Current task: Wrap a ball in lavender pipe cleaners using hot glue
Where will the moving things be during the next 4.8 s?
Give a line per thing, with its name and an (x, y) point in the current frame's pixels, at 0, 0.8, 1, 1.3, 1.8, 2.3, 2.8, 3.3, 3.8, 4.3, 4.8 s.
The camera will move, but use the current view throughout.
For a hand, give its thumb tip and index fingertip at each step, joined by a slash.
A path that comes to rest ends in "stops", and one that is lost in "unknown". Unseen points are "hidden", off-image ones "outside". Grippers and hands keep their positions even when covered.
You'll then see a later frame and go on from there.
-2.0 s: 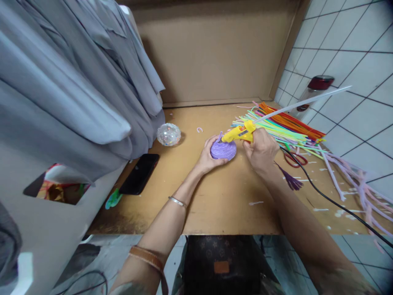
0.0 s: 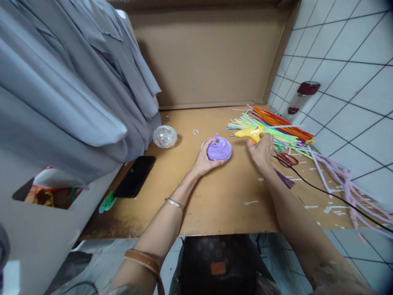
yellow hot glue gun: (251, 133) (251, 149) stops
left hand: (225, 163)/(215, 140) (224, 163)/(219, 140) (223, 163)/(219, 140) (223, 162)/(219, 140) (223, 162)/(220, 141) (222, 162)/(220, 140) (210, 142)/(216, 142) (212, 145)/(215, 142) stops
right hand: (249, 140)/(257, 136) (225, 142)/(225, 137) (219, 137)/(219, 138) (220, 134)/(221, 137) (223, 137)/(225, 142) (223, 138)/(225, 143) (220, 140)/(223, 146) (219, 141)/(221, 146) (219, 142)/(219, 144) stops

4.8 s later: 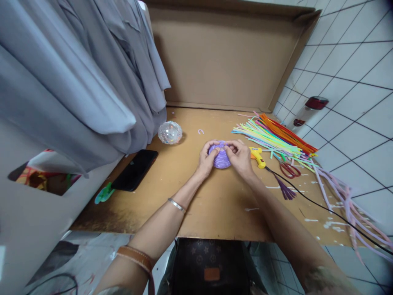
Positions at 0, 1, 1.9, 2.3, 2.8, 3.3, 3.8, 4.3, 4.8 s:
left hand: (219, 148)/(218, 145) (219, 151)/(218, 147) (202, 140)/(209, 142) (216, 146)/(214, 144) (216, 146)/(215, 145) (216, 147)/(216, 146) (216, 151)/(225, 148) (217, 151)/(226, 149) (217, 154)/(224, 146)

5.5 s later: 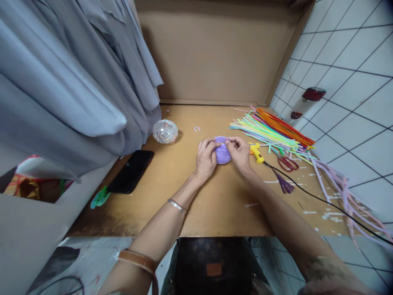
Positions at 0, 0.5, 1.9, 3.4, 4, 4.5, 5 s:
left hand: (211, 151)/(221, 147) (211, 151)/(219, 145) (218, 146)/(217, 145) stops

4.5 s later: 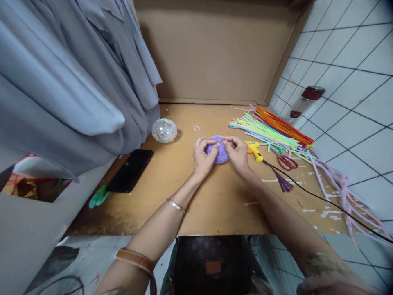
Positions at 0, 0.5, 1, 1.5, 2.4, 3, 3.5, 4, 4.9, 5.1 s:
ball wrapped in lavender pipe cleaners: (219, 150) (219, 149) (219, 150) (220, 149) (217, 146) (212, 144) (209, 143) (210, 144) stops
yellow hot glue gun: (254, 149) (254, 149) (254, 149) (254, 149) (254, 149) (248, 144) (246, 139) (232, 114) (226, 118) (226, 118)
right hand: (223, 141)/(221, 141) (225, 141)/(222, 141) (224, 141)/(222, 141) (226, 140)/(224, 140) (226, 144)/(224, 139) (237, 143)/(245, 139) (244, 145)/(251, 144) (237, 121)/(239, 110) (234, 125)/(234, 119) (235, 125)/(233, 119)

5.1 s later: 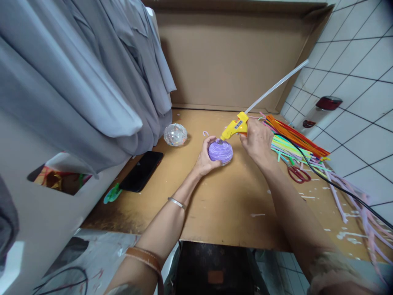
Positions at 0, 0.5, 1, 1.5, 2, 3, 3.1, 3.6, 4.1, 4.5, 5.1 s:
yellow hot glue gun: (236, 126) (236, 126) (237, 126) (237, 126) (237, 127) (254, 145) (253, 146) (265, 152) stops
right hand: (244, 133)/(243, 127) (245, 133)/(243, 128) (246, 132)/(244, 128) (246, 132)/(244, 127) (246, 133)/(244, 128) (255, 149)/(262, 144) (254, 151)/(261, 146) (224, 138)/(222, 139) (228, 141)/(223, 142) (229, 143)/(222, 145) (231, 145)/(223, 147)

